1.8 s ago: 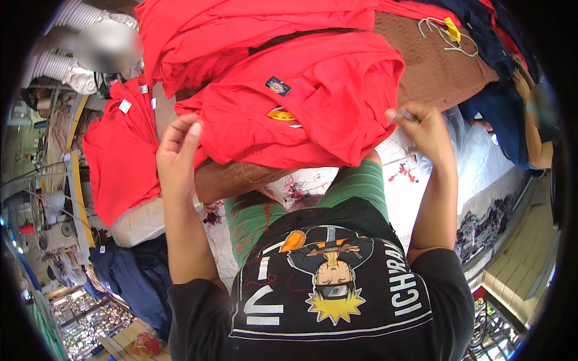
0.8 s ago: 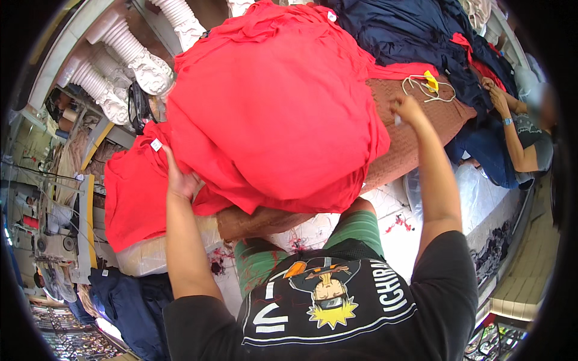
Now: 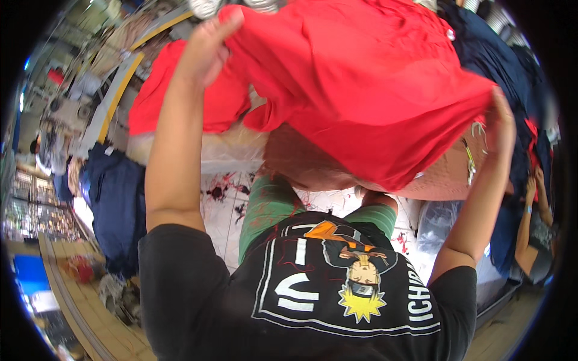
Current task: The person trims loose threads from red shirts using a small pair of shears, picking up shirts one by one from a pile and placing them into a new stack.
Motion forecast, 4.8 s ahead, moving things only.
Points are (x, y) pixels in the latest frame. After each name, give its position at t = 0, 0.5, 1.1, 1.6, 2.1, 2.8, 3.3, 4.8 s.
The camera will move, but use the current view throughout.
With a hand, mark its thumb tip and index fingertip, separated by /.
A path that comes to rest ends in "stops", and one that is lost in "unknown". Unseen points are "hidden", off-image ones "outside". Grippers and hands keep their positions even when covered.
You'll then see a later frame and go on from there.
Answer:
red shirt: (357, 86) (246, 96) (196, 89) (217, 82) stops
red shirt: (400, 36) (400, 36) (400, 36) (400, 36) (365, 34) (351, 3) (344, 13) (334, 121)
left hand: (226, 18)/(237, 13) (93, 51)/(104, 42) (101, 108)/(101, 113) (265, 20)/(262, 20) outside unknown

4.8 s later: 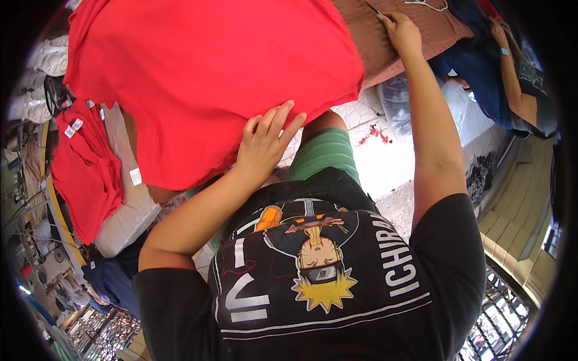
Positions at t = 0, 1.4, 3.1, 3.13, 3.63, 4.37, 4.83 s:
red shirt: (221, 77) (218, 101) (208, 97) (208, 97) (197, 104) (190, 116) (183, 110)
small thread shears: (377, 12) (290, 68) (297, 98) (297, 98) (287, 92) (314, 71) (441, 81)
left hand: (284, 135)/(300, 116) (202, 107)/(203, 93) (266, 98)/(262, 97) (266, 98)/(262, 96) (271, 96)/(269, 94) (121, 167)/(123, 162) (118, 170)/(111, 154)
right hand: (380, 15)/(384, 13) (274, 72)/(273, 56) (298, 102)/(296, 92) (298, 102)/(296, 92) (297, 92)/(295, 83) (274, 82)/(287, 54) (399, 67)/(409, 62)

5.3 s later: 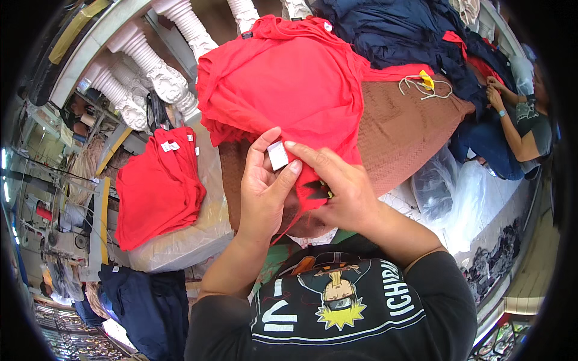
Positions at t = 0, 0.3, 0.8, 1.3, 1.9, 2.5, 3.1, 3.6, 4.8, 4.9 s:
red shirt: (294, 104) (306, 145) (170, 207) (312, 147) (313, 156) (314, 152) (314, 152) (296, 160) (294, 164) (294, 165)
small thread shears: (323, 191) (370, 277) (455, 208) (415, 156) (417, 161) (434, 215) (444, 263) (370, 150) (348, 172) (347, 171)
left hand: (294, 166)/(275, 130) (232, 109)/(253, 95) (72, 164)/(78, 147) (277, 57)/(279, 57) (350, 189)/(358, 176) (294, 170)/(299, 156) (363, 283)/(387, 293) (334, 172)/(337, 159) (329, 181)/(328, 172) (329, 179)/(327, 171)
right hand: (304, 198)/(296, 147) (335, 275)/(308, 251) (398, 222)/(389, 206) (406, 152)/(404, 153) (410, 163)/(411, 151) (415, 232)/(401, 225) (425, 268)/(411, 270) (360, 157)/(368, 151) (346, 174)/(345, 170) (346, 174)/(345, 170)

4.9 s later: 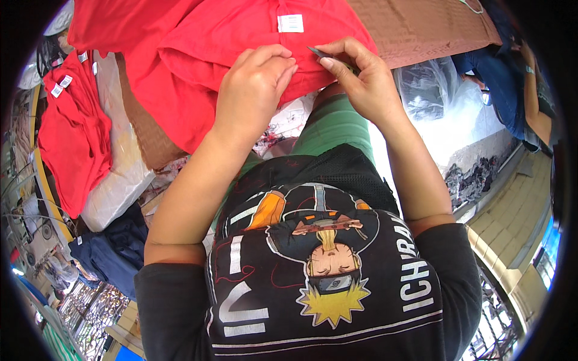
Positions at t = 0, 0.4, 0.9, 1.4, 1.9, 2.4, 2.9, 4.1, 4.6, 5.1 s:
red shirt: (221, 50) (214, 49) (211, 50) (204, 52) (240, 53) (253, 45) (231, 31) (221, 35) (235, 73) (215, 63)
small thread shears: (327, 57) (328, 58) (311, 58) (300, 61) (363, 63) (373, 34) (347, 24) (318, 38) (333, 22) outside
left hand: (292, 67)/(289, 53) (285, 47)/(279, 46) (282, 45)/(276, 45) (283, 51)/(277, 49) (244, 62)/(249, 48) (251, 29)/(248, 13) (300, 58)/(292, 57) (281, 21)/(282, 22) (142, 48)/(202, 96) (228, 126)/(216, 112)
right hand: (325, 61)/(322, 53) (320, 64)/(319, 51) (313, 63)/(312, 54) (303, 67)/(303, 55) (355, 59)/(352, 44) (351, 30)/(365, 21) (344, 28)/(344, 16) (315, 41)/(311, 32) (315, 22)/(314, 11) outside

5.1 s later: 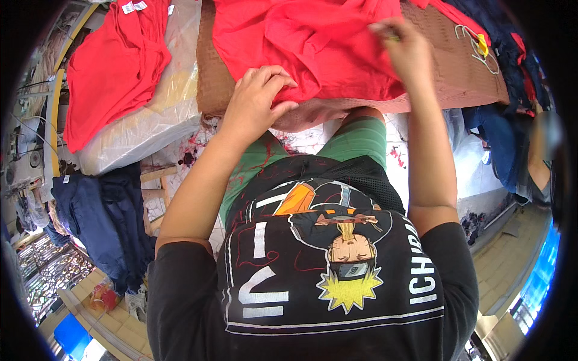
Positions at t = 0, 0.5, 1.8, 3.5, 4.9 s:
red shirt: (307, 45) (335, 44) (315, 29) (324, 33) (321, 33)
small thread shears: (388, 32) (469, 65) (416, 12) (313, 49) (332, 36)
left hand: (292, 101)/(288, 85) (289, 103)/(281, 81) (224, 33)/(240, 28) (292, 59)/(291, 48) (258, 44)/(255, 49)
right hand: (379, 26)/(386, 23) (453, 57)/(453, 49) outside/(378, 3) (313, 52)/(312, 46) (332, 42)/(327, 29)

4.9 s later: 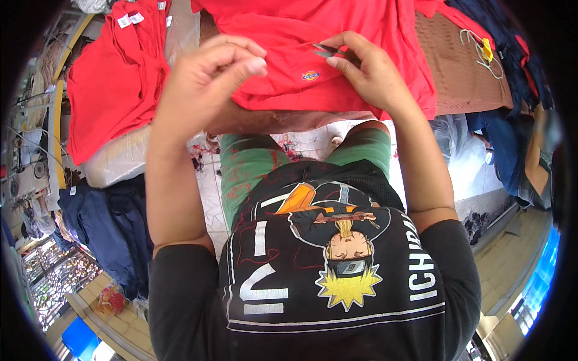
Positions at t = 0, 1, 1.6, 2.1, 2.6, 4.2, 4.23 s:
red shirt: (321, 50) (331, 49) (323, 47) (297, 27) (262, 3) (280, 50) (281, 50)
small thread shears: (332, 52) (315, 76) (337, 54) (464, 41) outside (408, 85) (406, 84)
left hand: (257, 73)/(254, 77) (290, 82)/(285, 79) (224, 114)/(257, 133) (101, 64)/(103, 55) (258, 71)/(235, 42) (372, 85)/(372, 69) (371, 84)/(370, 69)
right hand: (332, 59)/(327, 45) (315, 81)/(311, 71) (338, 61)/(334, 50) (456, 41)/(461, 29) outside (387, 82)/(382, 74) (386, 82)/(382, 75)

